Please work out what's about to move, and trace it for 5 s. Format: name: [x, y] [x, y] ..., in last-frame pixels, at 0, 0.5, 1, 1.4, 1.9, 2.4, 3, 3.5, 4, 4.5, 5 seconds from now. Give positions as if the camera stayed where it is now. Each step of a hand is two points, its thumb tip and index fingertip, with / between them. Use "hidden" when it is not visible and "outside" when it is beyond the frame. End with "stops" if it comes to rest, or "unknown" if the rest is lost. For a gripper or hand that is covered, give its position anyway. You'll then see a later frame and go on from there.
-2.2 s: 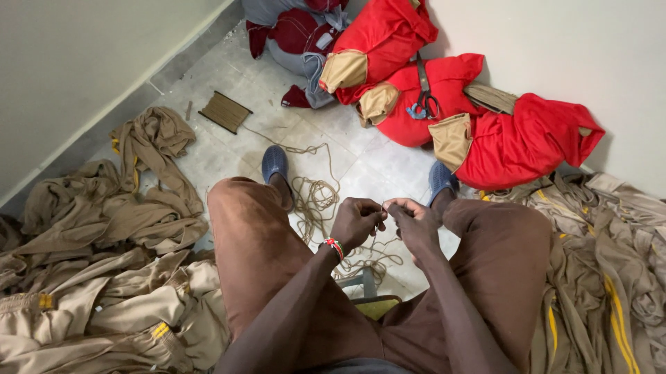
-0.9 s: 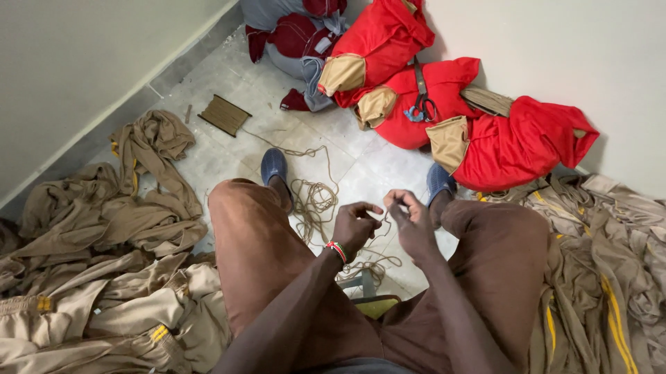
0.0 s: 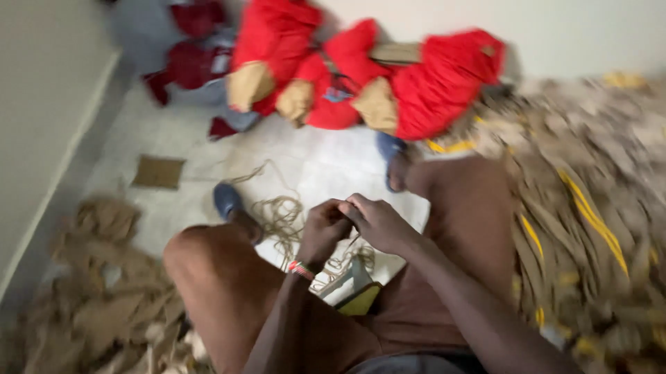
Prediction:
tan trousers with yellow stripes: hidden [485, 129] [485, 129] [506, 126] [269, 172] [274, 209] [347, 191] [346, 194] [290, 185] [320, 205] [338, 224]
long thin threading needle: [495, 179] [582, 165] hidden hidden hidden hidden [358, 120] [348, 143] [352, 164] [340, 135] [342, 145]
tan drawstring cord: [283, 220] [356, 221] [324, 222] [343, 219] [288, 258] [305, 257] [254, 242] [262, 232] [314, 251] [314, 264] [250, 240]
right hand: [345, 208]/[344, 212] [540, 181]/[539, 193] [545, 226]/[556, 229] [517, 135]/[524, 134] [333, 197]/[344, 189] [324, 212]/[343, 203] [354, 140]/[365, 156] [347, 155]/[358, 168] [334, 189]/[354, 181] [338, 179]/[347, 171] [351, 179]/[355, 169]

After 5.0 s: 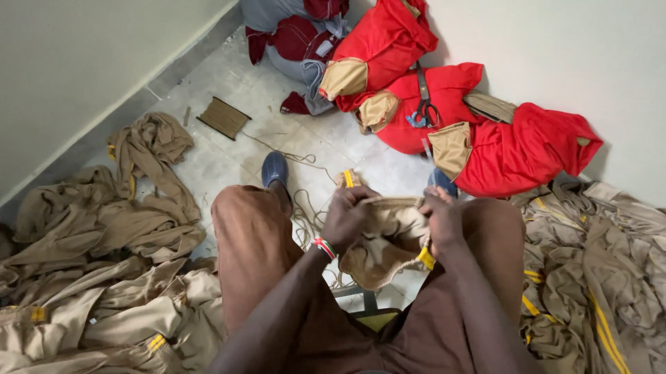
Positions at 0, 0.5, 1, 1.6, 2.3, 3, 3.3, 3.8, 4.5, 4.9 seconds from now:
tan trousers with yellow stripes: [385, 237] [384, 243] [372, 246] [365, 243] [366, 247] [373, 253] [375, 243] [389, 234] [385, 247] [392, 231]
long thin threading needle: [432, 168] hidden hidden [402, 218] [405, 223] hidden hidden hidden hidden hidden
left hand: [372, 208]/[384, 197] [396, 232]/[407, 205] [377, 238]/[399, 220] [369, 232]/[389, 207] [373, 239]/[394, 211] [385, 234]/[398, 210] [383, 224]/[383, 222] [366, 217]/[374, 210] [386, 229]/[388, 229] [370, 205]/[364, 214]
right hand: [425, 203]/[433, 195] [416, 216]/[424, 205] [422, 206]/[430, 205] [416, 217]/[437, 247] [413, 220]/[435, 244] [392, 221]/[391, 225] [396, 211]/[393, 215] [412, 207]/[414, 213] [406, 207]/[400, 223] [476, 188]/[434, 204]

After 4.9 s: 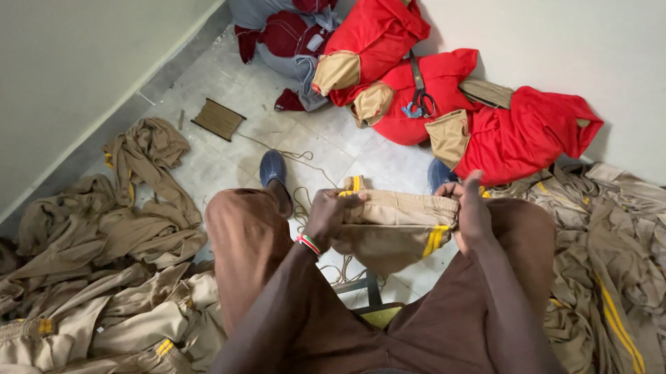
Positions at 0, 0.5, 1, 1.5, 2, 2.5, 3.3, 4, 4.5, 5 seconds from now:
tan trousers with yellow stripes: [393, 223] [392, 239] [392, 234] [388, 230] [385, 238] [391, 235] [378, 217] [367, 229] [377, 234] [384, 228]
left hand: [368, 199]/[363, 208] [385, 212]/[382, 211] [375, 216]/[382, 212] [362, 207]/[371, 205] [379, 220]/[382, 223] [394, 223]/[387, 233] [378, 175]/[381, 193] [353, 203]/[355, 218] [373, 211]/[377, 207] [365, 205]/[366, 188]
right hand: [475, 176]/[434, 194] [400, 204]/[400, 203] [413, 205]/[413, 211] [415, 208]/[416, 212] [403, 212]/[411, 221] [426, 180]/[391, 211] [413, 198]/[403, 185] [410, 215]/[401, 162] [367, 210]/[371, 195] [414, 192]/[417, 196]

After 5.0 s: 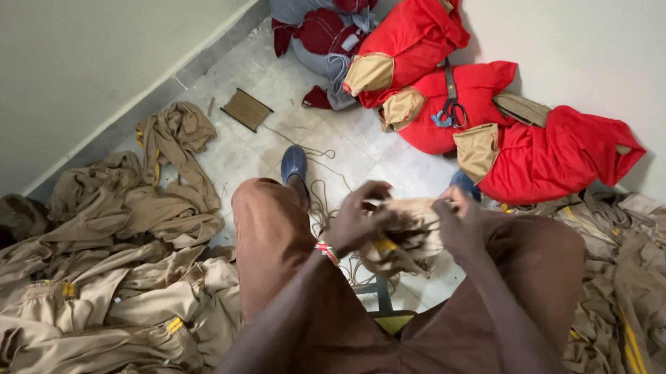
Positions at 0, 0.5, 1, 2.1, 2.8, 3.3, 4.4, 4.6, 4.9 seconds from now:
tan trousers with yellow stripes: [404, 234] [393, 224] [396, 234] [401, 231] [397, 233] [411, 250] [397, 241] [405, 244] [400, 245]
left hand: [388, 209]/[390, 192] [390, 211]/[389, 211] [398, 221]/[397, 214] [375, 227]/[377, 225] [373, 219]/[376, 244] [387, 224]/[388, 222] [388, 221]/[388, 215] [390, 219]/[393, 212] [396, 221]/[397, 213]
right hand: [438, 201]/[439, 205] [404, 206]/[408, 190] [393, 221]/[398, 201] [423, 198]/[415, 208] [463, 201]/[461, 193] [414, 211]/[423, 208] [403, 216]/[407, 206] [417, 221]/[418, 214] [400, 217]/[400, 203]

